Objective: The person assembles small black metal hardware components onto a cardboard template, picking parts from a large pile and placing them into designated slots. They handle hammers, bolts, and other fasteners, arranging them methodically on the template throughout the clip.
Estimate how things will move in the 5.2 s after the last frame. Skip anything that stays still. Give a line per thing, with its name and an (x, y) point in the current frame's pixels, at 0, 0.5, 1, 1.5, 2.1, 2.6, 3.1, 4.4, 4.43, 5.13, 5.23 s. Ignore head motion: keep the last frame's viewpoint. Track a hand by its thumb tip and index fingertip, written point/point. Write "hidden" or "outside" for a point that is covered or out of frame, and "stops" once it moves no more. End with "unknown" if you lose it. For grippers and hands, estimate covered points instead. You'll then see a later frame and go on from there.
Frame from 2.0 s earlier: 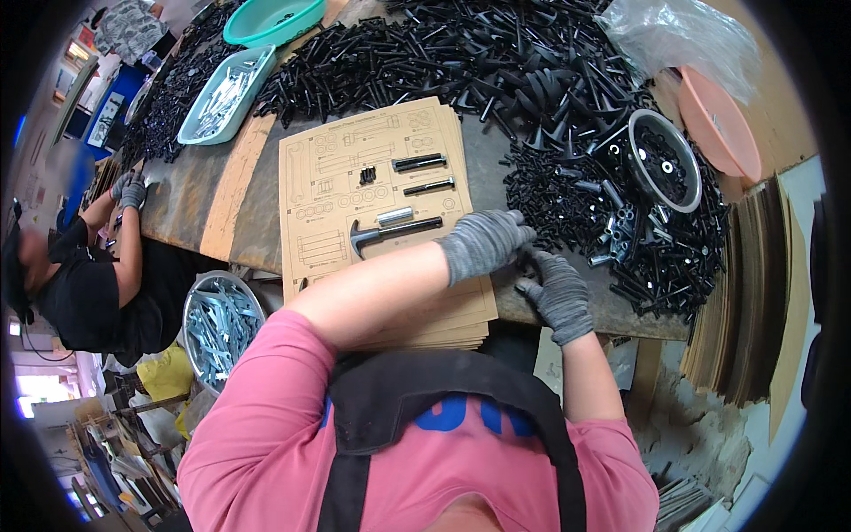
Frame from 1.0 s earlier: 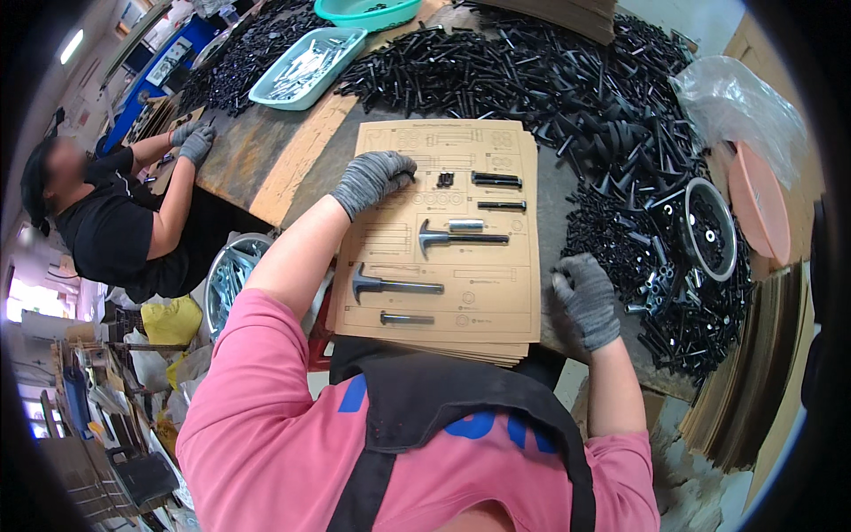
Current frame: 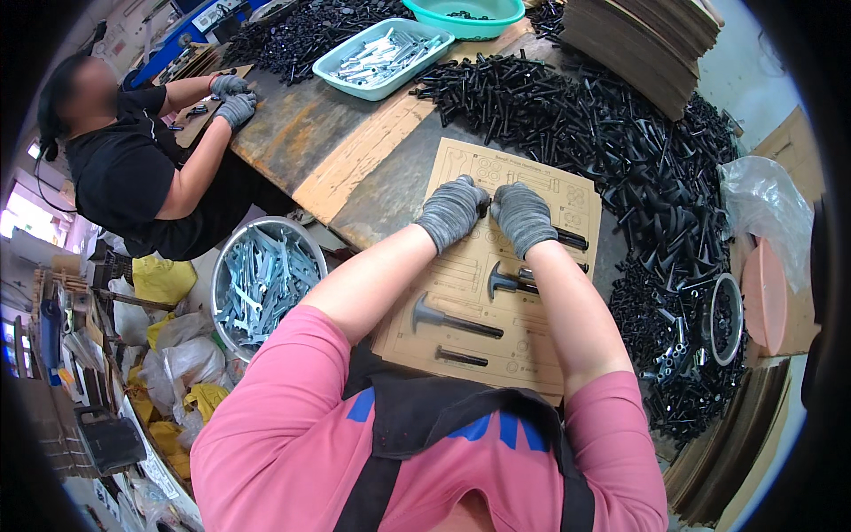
left hand: (478, 214)/(483, 200) (453, 193)/(457, 172) (474, 221)/(473, 206) (475, 222)/(473, 207) (462, 184)/(454, 161) (460, 124)/(460, 85) (458, 112)/(462, 86) (481, 169)/(478, 159) (477, 172)/(477, 161) (473, 192)/(484, 179) (475, 195)/(486, 182)
right hand: (495, 205)/(501, 201) (463, 214)/(466, 208) (492, 213)/(489, 207) (491, 210)/(490, 207) (550, 177)/(555, 164) (535, 158)/(556, 155) (540, 163)/(552, 160) (537, 206)/(545, 188) (537, 206)/(545, 188) (547, 193)/(552, 182) (544, 197)/(550, 186)

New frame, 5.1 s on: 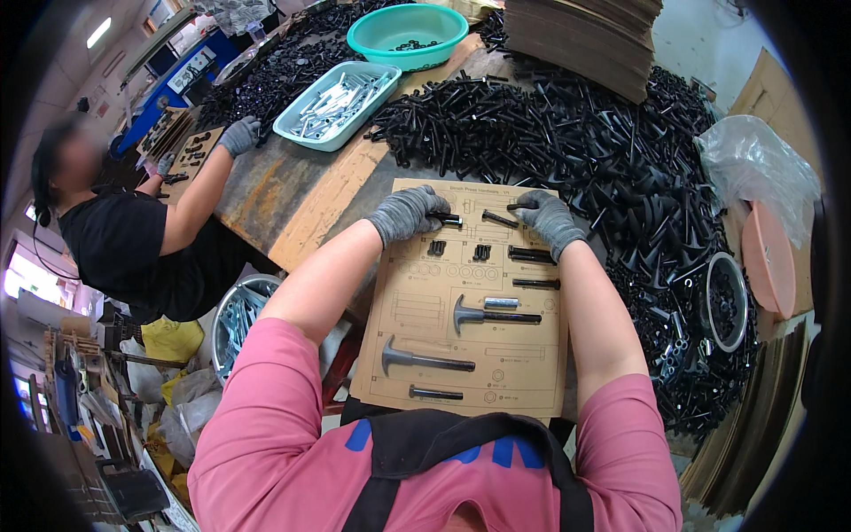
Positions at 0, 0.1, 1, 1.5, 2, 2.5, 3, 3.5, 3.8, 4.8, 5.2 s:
silver open-end wrench: hidden hidden hidden hidden hidden hidden (349, 316) (448, 343) (471, 329) (411, 217) (411, 219)
left hand: (436, 226)/(446, 210) (438, 228)/(448, 213) (426, 218)/(434, 199) (258, 338)/(252, 333) (294, 360)/(290, 353) (253, 333)/(253, 332) (415, 318)/(427, 298) (461, 330)/(478, 333) (453, 307)/(475, 317) (419, 228)/(403, 216) (423, 231)/(404, 218)
right hand: (512, 211)/(518, 199) (511, 216)/(517, 203) (507, 230)/(505, 208) (531, 281)/(527, 254) (527, 305)/(528, 281) (502, 312)/(499, 289) (434, 351)/(427, 332) (492, 335)/(481, 316) (560, 294)/(569, 253) (720, 279)/(721, 269) (718, 288)/(720, 272)

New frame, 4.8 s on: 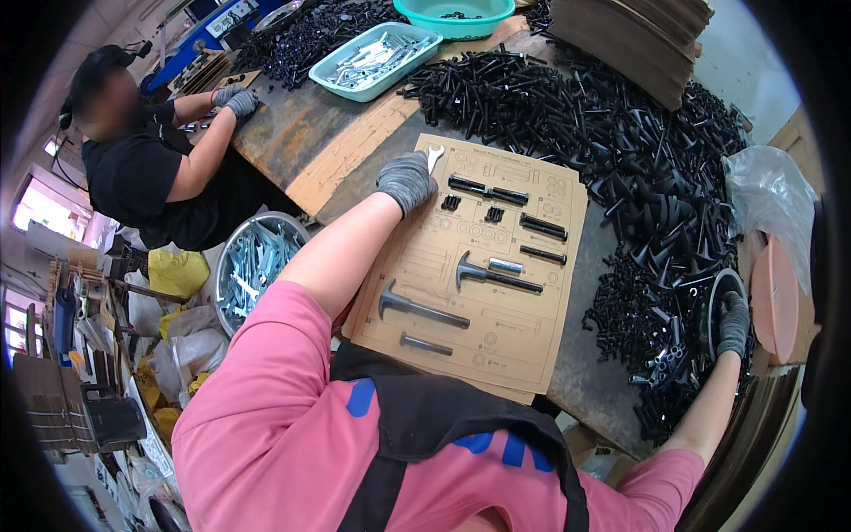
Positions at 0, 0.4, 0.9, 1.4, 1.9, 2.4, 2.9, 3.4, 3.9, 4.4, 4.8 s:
silver open-end wrench: (431, 165) (430, 166) (427, 174) (417, 175) stops
bunch of black washers: hidden hidden hidden hidden (457, 173) (474, 152) (473, 164) (471, 161) (466, 162) (469, 168) (469, 168)
left hand: (437, 184)/(424, 171) (441, 187)/(425, 173) (419, 178)/(422, 178) (423, 155)/(420, 145) (462, 177)/(466, 168) (469, 149)/(462, 146) (469, 159)/(451, 160) (465, 172)/(462, 164) (465, 168)/(465, 161) (462, 160)/(462, 154) (377, 245)/(373, 230)
right hand: (725, 303)/(728, 293) (721, 311)/(726, 296) (728, 306)/(732, 297) (710, 250)/(704, 241) (474, 180)/(467, 175) (485, 160)/(486, 159) (491, 169)/(490, 162) (485, 173)/(482, 164) (478, 171)/(478, 166) (548, 162)/(544, 156) (580, 185)/(581, 178)

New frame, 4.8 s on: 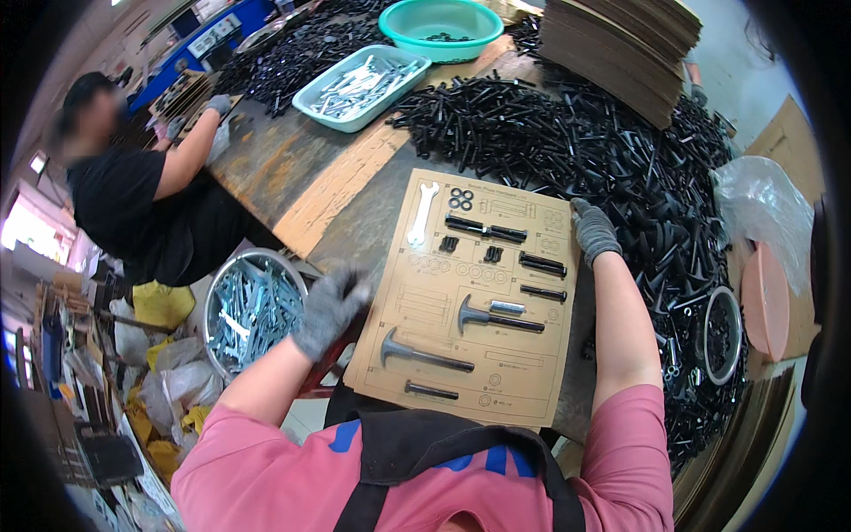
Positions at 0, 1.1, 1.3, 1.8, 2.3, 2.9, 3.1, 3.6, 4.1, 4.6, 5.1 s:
silver open-end wrench: (422, 213) (422, 213) (422, 213) (422, 213) (422, 213) (399, 207) (391, 206) (411, 206) (433, 206) stops
left hand: (374, 290)/(369, 273) (419, 238)/(396, 198) (434, 215)/(410, 186) (409, 199)/(403, 197) (402, 196)/(401, 195) (407, 211)/(408, 212) (407, 210)/(409, 210) (419, 202)/(419, 192) (428, 220)/(417, 208) (422, 225)/(412, 212) (433, 229)/(421, 213)
right hand: (574, 212)/(573, 205) (581, 213)/(585, 205) (581, 223)/(581, 210) (552, 252)/(549, 237) (466, 247)/(456, 232) (405, 235)/(411, 229) (395, 232)/(402, 227) (407, 303)/(392, 282) (442, 347)/(425, 324) (459, 355)/(445, 332) (464, 359)/(450, 336)

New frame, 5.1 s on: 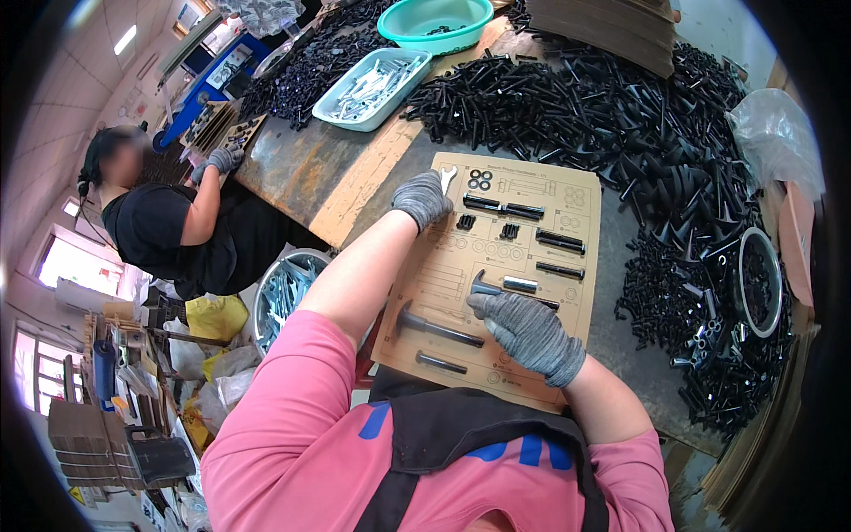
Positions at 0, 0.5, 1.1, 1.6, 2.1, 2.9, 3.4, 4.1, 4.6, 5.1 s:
printed cardboard template sheet: (492, 274) (492, 274) (495, 274) (495, 270) (527, 268) (497, 277) stops
silver open-end wrench: hidden hidden hidden hidden hidden hidden (440, 319) (595, 465) hidden hidden
left hand: (452, 206)/(440, 193) (429, 198)/(428, 192) (392, 370)/(384, 328) (383, 354)/(391, 326) (385, 324)/(390, 306) (432, 178)/(426, 173) (406, 340)/(413, 322) (301, 316)/(300, 310) (276, 297)/(275, 297) (389, 162)/(390, 161)
right hand: (488, 322)/(472, 300) (544, 266)/(533, 251) (596, 177)/(595, 173) (609, 181)/(607, 178) (622, 175)/(621, 173) (555, 274)/(548, 255) (448, 347)/(453, 346) (583, 485)/(579, 485) (625, 500)/(618, 500) (602, 397)/(597, 382)

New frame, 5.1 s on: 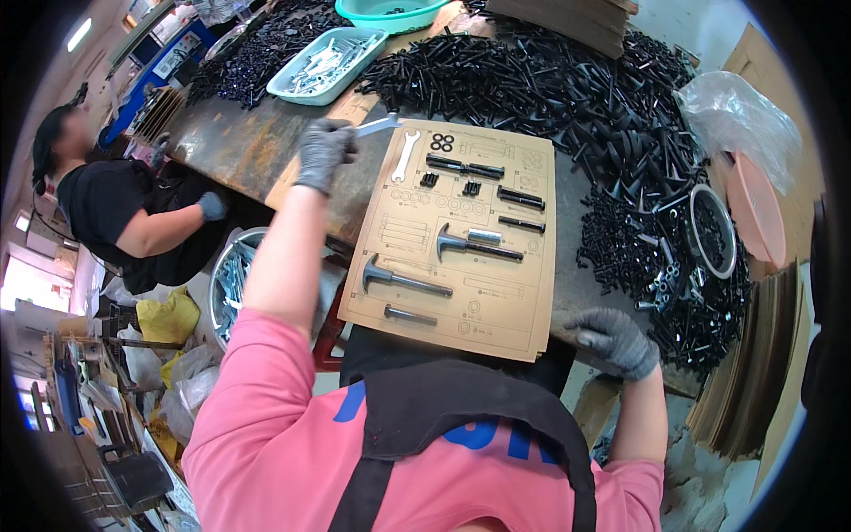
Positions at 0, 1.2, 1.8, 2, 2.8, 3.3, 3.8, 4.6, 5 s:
printed cardboard template sheet: (455, 234) (455, 234) (452, 233) (440, 234) (294, 214) (272, 196) (253, 180) stops
left hand: (351, 128)/(351, 128) (411, 168)/(398, 161) (340, 232)/(335, 226) (347, 314)/(350, 320) (224, 248)/(229, 242) (208, 234)/(214, 231) (208, 250)/(196, 240) (466, 240)/(475, 205) (464, 237)/(472, 205)
right hand: (578, 340)/(570, 327) (549, 151)/(547, 145) (556, 149)/(553, 144) (560, 154)/(558, 145) (433, 136)/(431, 131) (392, 136)/(388, 139) (461, 153)/(450, 149) (707, 237)/(723, 217) (683, 320)/(695, 312)

